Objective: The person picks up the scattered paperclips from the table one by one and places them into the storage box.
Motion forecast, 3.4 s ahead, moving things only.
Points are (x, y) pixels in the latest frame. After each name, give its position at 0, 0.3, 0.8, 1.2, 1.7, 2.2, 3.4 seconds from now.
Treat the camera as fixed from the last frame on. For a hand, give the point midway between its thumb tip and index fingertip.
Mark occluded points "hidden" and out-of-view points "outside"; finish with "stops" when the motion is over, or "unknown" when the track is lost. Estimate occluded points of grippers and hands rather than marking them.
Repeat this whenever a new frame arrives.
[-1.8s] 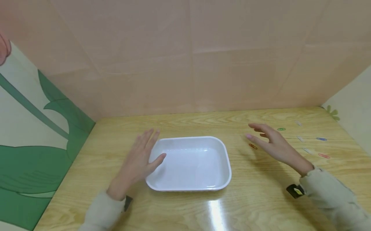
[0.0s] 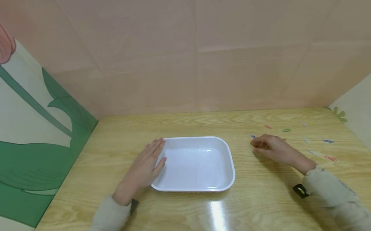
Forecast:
red paperclip: (256, 147) (257, 148) (256, 150) (256, 151) (256, 152) (254, 153) (247, 145)
right hand: (259, 148) (261, 149) (262, 150) (261, 151) (262, 154) (261, 156) (254, 148)

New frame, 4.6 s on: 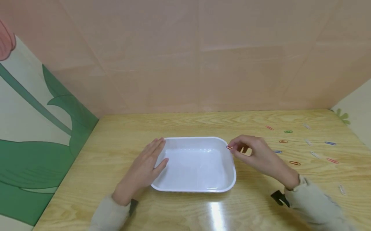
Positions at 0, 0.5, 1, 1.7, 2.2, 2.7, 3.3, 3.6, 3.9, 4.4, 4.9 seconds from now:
red paperclip: (230, 148) (215, 154) (205, 160) (201, 164) (203, 169) stops
right hand: (238, 151) (224, 157) (213, 162) (209, 166) (211, 170) (213, 169) (212, 169) (210, 168) (211, 164) (221, 158) (232, 156)

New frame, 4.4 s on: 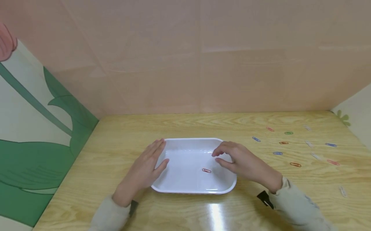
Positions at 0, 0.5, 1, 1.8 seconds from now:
right hand: (222, 159) (233, 157) (241, 158) (260, 158)

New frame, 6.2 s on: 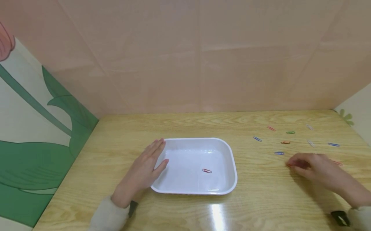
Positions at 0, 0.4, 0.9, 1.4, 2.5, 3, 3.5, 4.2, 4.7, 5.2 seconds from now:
red paperclip: (289, 166) (285, 164) (274, 161) (265, 158) (238, 157) (227, 159) (216, 163) (207, 169) (206, 173) (207, 175)
right hand: (296, 168) (291, 166) (282, 163) (273, 161) (245, 160) (234, 161) (224, 165) (216, 171) (215, 174) (214, 175)

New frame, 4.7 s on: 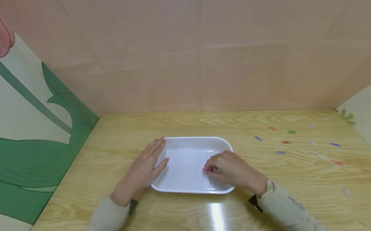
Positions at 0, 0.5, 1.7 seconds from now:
right hand: (215, 173) (215, 174) (232, 154)

